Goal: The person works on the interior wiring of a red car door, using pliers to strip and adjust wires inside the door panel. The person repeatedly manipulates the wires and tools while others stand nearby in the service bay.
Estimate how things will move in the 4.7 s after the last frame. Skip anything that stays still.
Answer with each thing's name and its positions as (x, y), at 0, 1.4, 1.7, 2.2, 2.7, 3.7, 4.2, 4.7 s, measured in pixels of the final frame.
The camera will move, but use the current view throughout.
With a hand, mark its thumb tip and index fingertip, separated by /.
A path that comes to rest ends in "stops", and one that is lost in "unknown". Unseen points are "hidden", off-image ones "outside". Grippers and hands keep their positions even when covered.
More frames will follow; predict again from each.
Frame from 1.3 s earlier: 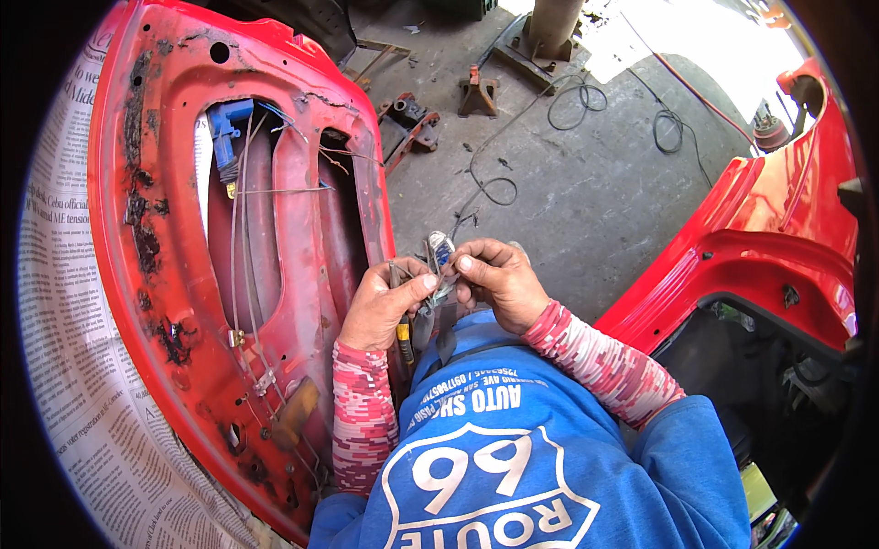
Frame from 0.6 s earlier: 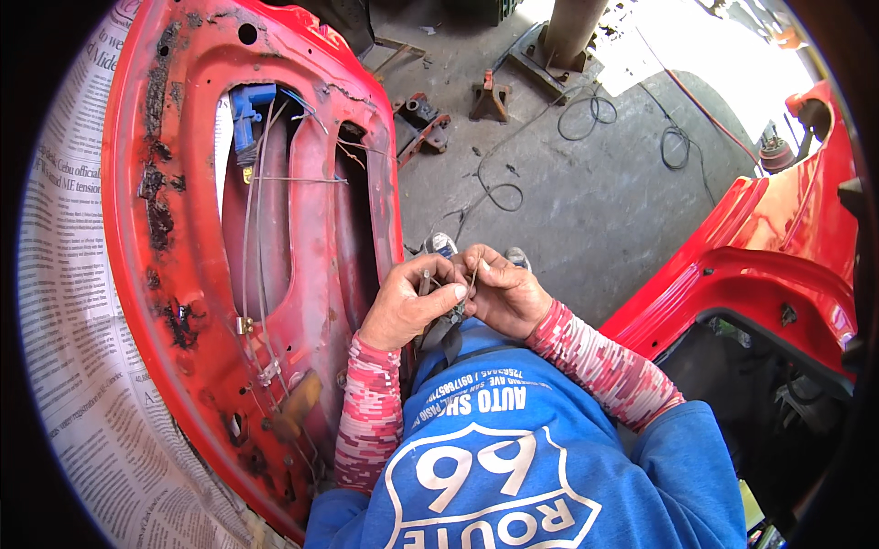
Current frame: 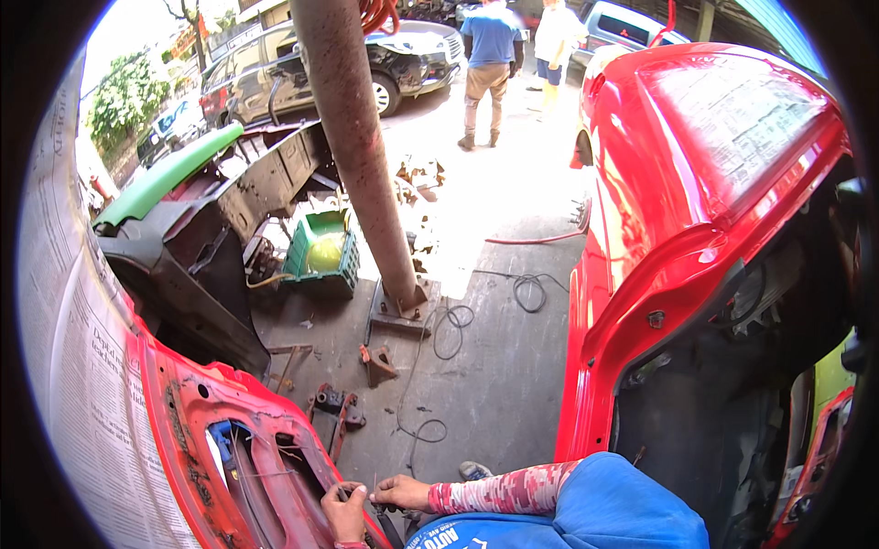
thin wire harness with connector: (371, 500) (391, 500) (400, 502) (389, 508) (395, 504) (388, 502) stops
left hand: (362, 491)/(359, 488) (363, 485)/(359, 485) (369, 493)/(368, 491) (363, 492)/(361, 491) (368, 490)/(362, 492) (380, 494)/(380, 496) (383, 489)/(382, 488) (381, 494)/(379, 498)
right hand: (368, 497)/(377, 505) (380, 488)/(379, 487) (395, 469)/(393, 492) (383, 502)/(382, 506) (387, 491)/(388, 494) (385, 492)/(386, 496) (387, 495)/(387, 502) (386, 502)/(390, 499)

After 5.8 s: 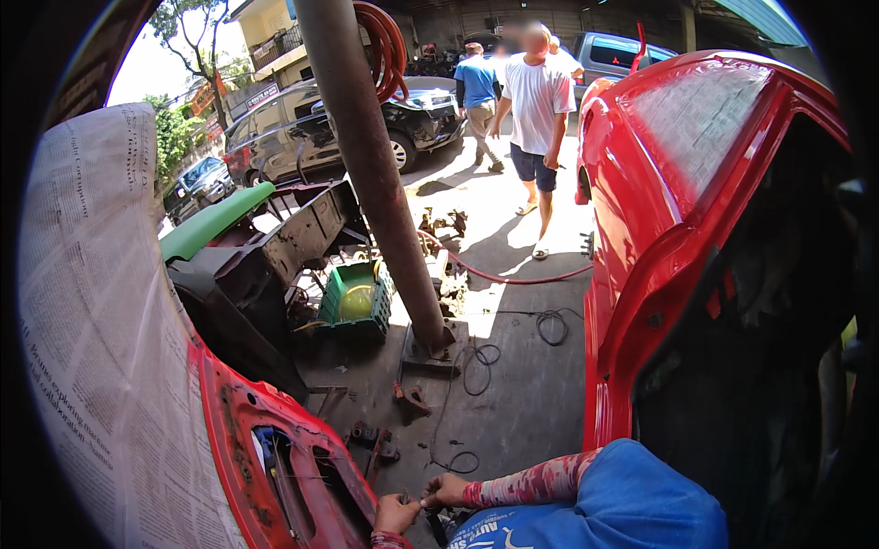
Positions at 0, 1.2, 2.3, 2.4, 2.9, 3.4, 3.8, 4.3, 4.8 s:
left hand: (419, 504)/(415, 506) (399, 496)/(401, 498) stops
right hand: (420, 501)/(423, 500) (408, 495)/(406, 489) (410, 489)/(411, 485) (409, 491)/(410, 486) (410, 498)/(408, 496) (410, 496)/(404, 495) stops

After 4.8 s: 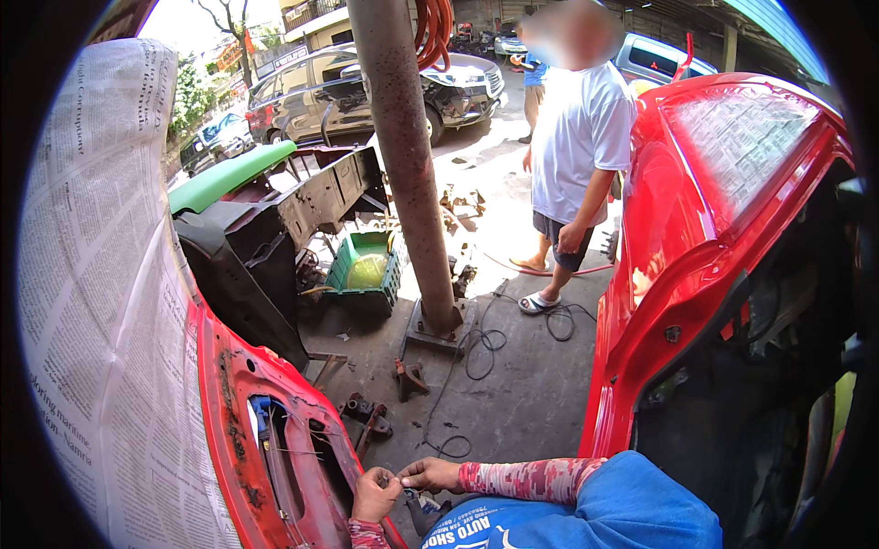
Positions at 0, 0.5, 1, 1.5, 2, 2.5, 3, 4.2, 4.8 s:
left hand: (398, 479)/(394, 482) (396, 479)/(394, 484) (391, 479)/(390, 482) (386, 478)/(386, 482) (386, 478)/(386, 483) (380, 477)/(381, 480) (386, 476)/(386, 476) (406, 482)/(407, 482) (415, 492)/(415, 487)

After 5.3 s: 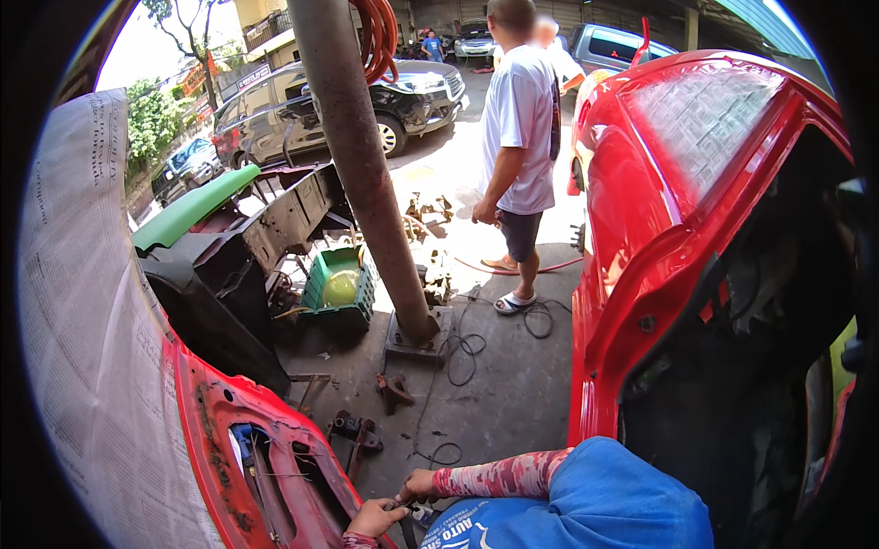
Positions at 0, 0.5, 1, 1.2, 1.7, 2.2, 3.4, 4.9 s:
left hand: (407, 511)/(400, 509) (388, 494)/(387, 496) (389, 494)/(386, 494) (387, 491)/(385, 493) (393, 491)/(390, 491) (389, 488)/(388, 489) (400, 490)/(403, 492) (395, 494)/(395, 495)
right hand: (400, 499)/(402, 501) (399, 496)/(398, 497) (391, 499)/(389, 495) (390, 500)/(389, 497) (392, 496)/(392, 494) (399, 485)/(400, 482) (392, 484)/(394, 484) (409, 490)/(401, 476)

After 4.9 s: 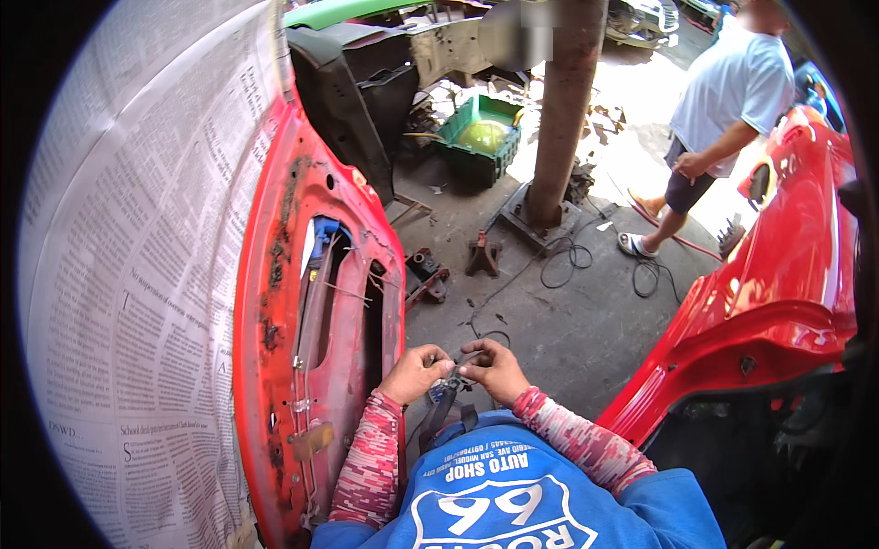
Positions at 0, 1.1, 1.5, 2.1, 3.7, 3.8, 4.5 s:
left hand: (449, 367)/(447, 368) (437, 354)/(440, 356) (442, 358)/(446, 358) (436, 351)/(439, 353) (432, 363)/(431, 367) (432, 363)/(431, 367) (428, 343)/(429, 334)
right hand: (464, 370)/(464, 351) (449, 385)/(447, 378) (451, 375)/(444, 377) (474, 364)/(470, 366) (500, 337)/(489, 333) (503, 334)/(493, 330) (485, 339)/(475, 335)

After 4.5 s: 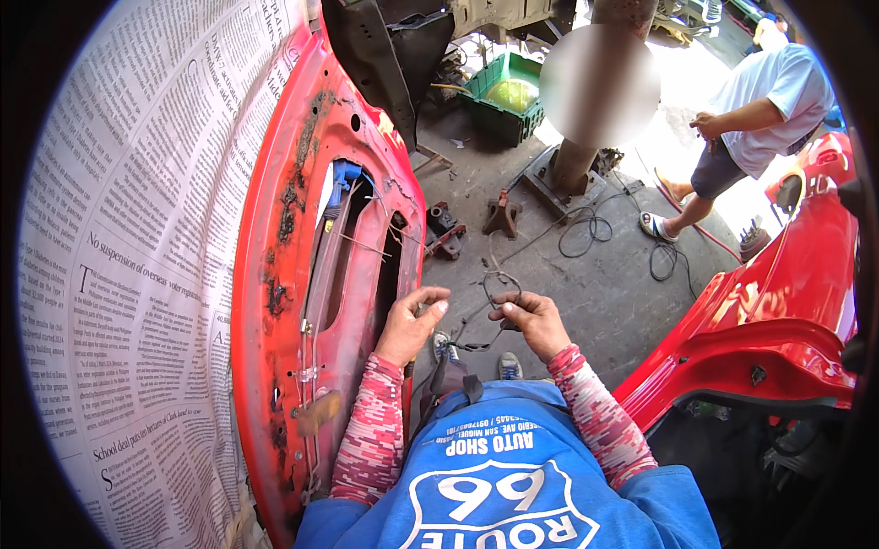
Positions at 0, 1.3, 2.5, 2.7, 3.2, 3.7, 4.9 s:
thin wire harness with connector: (474, 340) (460, 331) (511, 341) (521, 339) (442, 321) (449, 334) (456, 331)
left hand: (447, 305)/(448, 294) (451, 309)/(456, 305) (453, 330)/(450, 337) (451, 333)/(445, 339) (430, 309)/(430, 319) (453, 329)/(455, 321) (461, 325)/(463, 323)
right hand: (507, 305)/(496, 300) (470, 315)/(468, 309) (577, 268)/(566, 265) (571, 273)/(567, 266) (445, 333)/(449, 313) (447, 324)/(448, 324) (451, 322)/(450, 333)

